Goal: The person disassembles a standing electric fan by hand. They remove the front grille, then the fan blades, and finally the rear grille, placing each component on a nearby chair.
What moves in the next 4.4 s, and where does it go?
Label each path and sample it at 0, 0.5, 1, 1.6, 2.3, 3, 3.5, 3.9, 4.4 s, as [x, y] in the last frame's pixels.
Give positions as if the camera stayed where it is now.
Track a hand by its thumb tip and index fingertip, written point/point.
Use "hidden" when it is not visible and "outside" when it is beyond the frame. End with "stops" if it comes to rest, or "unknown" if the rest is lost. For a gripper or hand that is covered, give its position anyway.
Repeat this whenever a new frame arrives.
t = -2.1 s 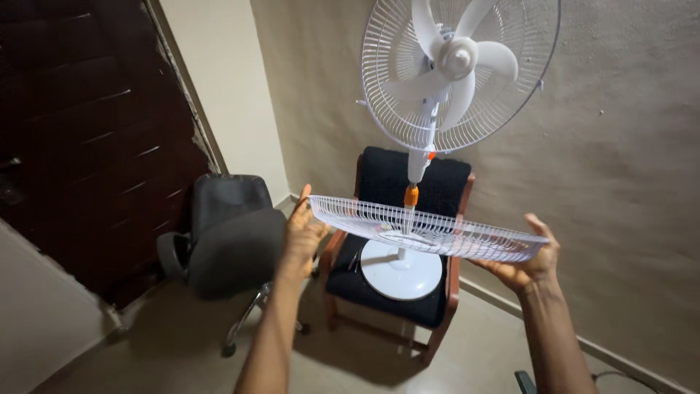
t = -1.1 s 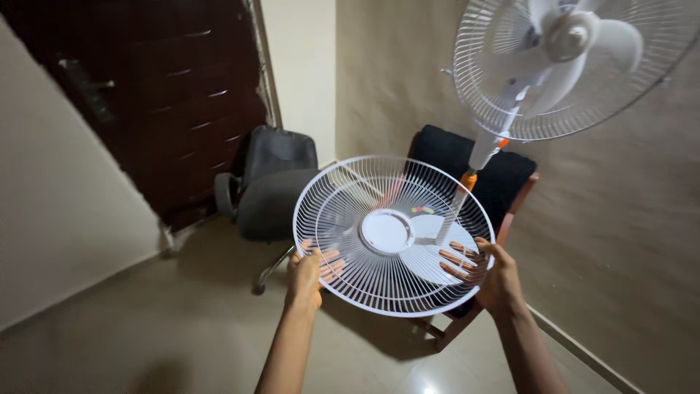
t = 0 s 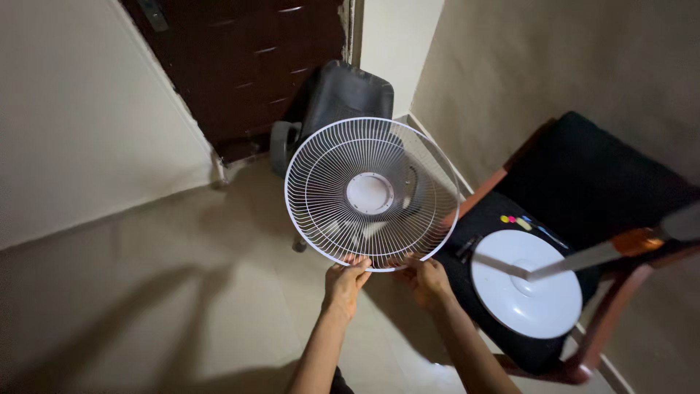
white round front fan grille: [370, 194] [348, 159] [345, 159] [347, 158] [340, 168] stops
left hand: [363, 264]/[354, 261] [342, 217]/[344, 217] [345, 207]/[346, 206] [344, 201]/[347, 200] [338, 207]/[343, 214] [437, 186]/[473, 187] [671, 256]/[692, 264] outside outside
right hand: [409, 257]/[402, 255] [381, 220]/[378, 220] [373, 207]/[371, 205] [373, 198]/[369, 200] [377, 209]/[369, 222] [576, 221]/[512, 205] outside outside outside

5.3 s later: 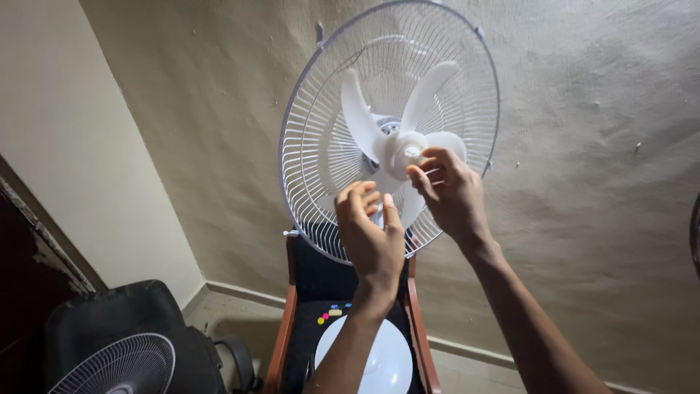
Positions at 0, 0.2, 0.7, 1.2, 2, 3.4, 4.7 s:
white five-blade fan rotor: [402, 154] [402, 154] [398, 141] [393, 148] [393, 147] stops
left hand: [389, 196]/[371, 182] [390, 177]/[362, 167] [381, 139]/[368, 147] [362, 145]/[371, 152] [366, 149]/[374, 165] [362, 134]/[357, 162] [365, 133]/[359, 158]
right hand: [410, 169]/[422, 153] [408, 167]/[424, 143] [394, 154]/[408, 137] [393, 158]/[403, 141] [398, 162]/[399, 147] [408, 160]/[391, 155] [393, 150]/[399, 142]

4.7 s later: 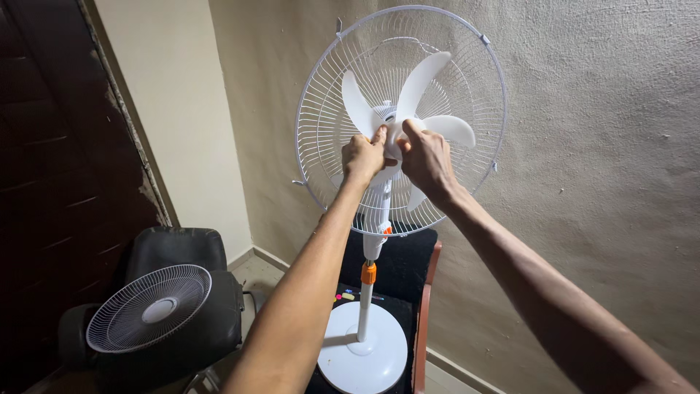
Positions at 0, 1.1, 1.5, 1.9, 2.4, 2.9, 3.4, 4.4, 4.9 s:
right hand: [401, 143]/[407, 136] [397, 135]/[416, 150] [401, 128]/[415, 146] [399, 132]/[414, 143] [400, 151]/[420, 153] [399, 143]/[415, 127] [394, 141]/[404, 136] [404, 131]/[422, 136] [403, 145]/[416, 137]

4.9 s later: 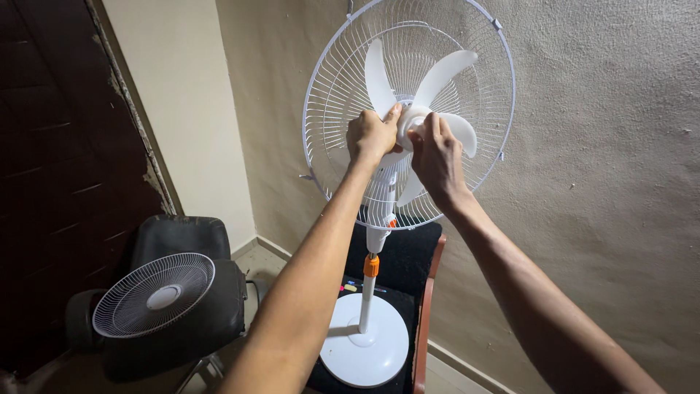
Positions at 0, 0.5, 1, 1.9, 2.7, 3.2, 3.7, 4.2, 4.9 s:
left hand: [400, 105]/[388, 131] [399, 108]/[392, 132] [401, 108]/[391, 134] [414, 115]/[396, 130] stops
right hand: [412, 133]/[426, 125] [433, 109]/[426, 139] [419, 136]/[427, 121] [414, 136]/[430, 124] [414, 135]/[428, 121] [432, 111]/[423, 144] [413, 133]/[423, 115] [414, 131]/[427, 119] [409, 129]/[431, 121]

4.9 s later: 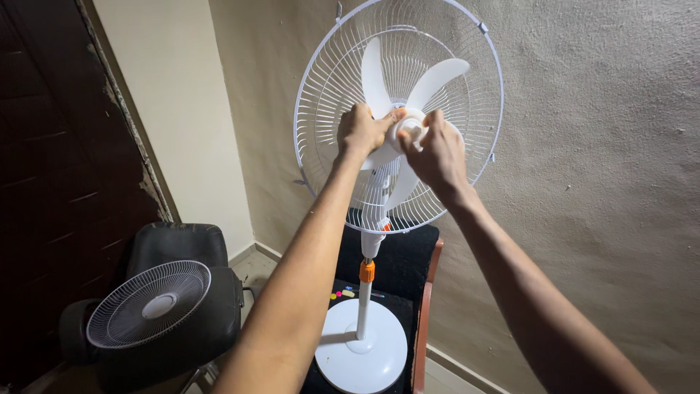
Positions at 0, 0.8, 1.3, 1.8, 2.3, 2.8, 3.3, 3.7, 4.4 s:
left hand: [407, 115]/[379, 125] [407, 114]/[381, 125] [400, 108]/[363, 89] [394, 132]/[390, 108] [397, 134]/[392, 114] stops
right hand: [402, 134]/[424, 125] [418, 122]/[416, 143] [405, 140]/[418, 118] [404, 138]/[417, 126] [428, 126]/[414, 141] [410, 141]/[418, 123] [427, 125]/[417, 146] [409, 140]/[423, 130] [415, 133]/[431, 136]

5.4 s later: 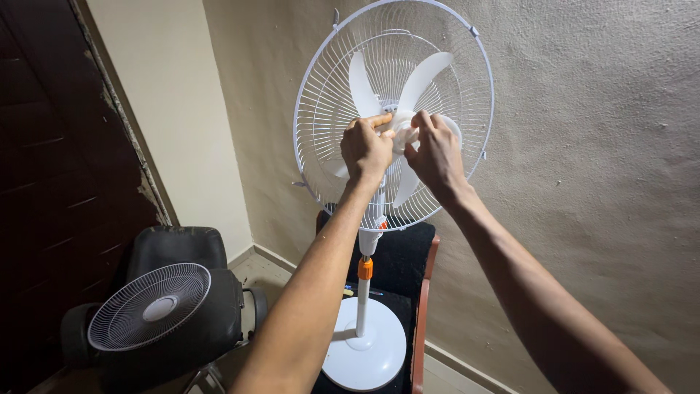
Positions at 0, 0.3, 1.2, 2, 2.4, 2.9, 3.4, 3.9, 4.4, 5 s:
right hand: [407, 143]/[417, 123] [407, 129]/[415, 152] [413, 125]/[416, 157] [404, 130]/[414, 152] [409, 135]/[426, 133] [409, 128]/[415, 146] [403, 147]/[416, 122] [420, 125]/[406, 142] [404, 142]/[416, 127] [422, 124]/[417, 149]

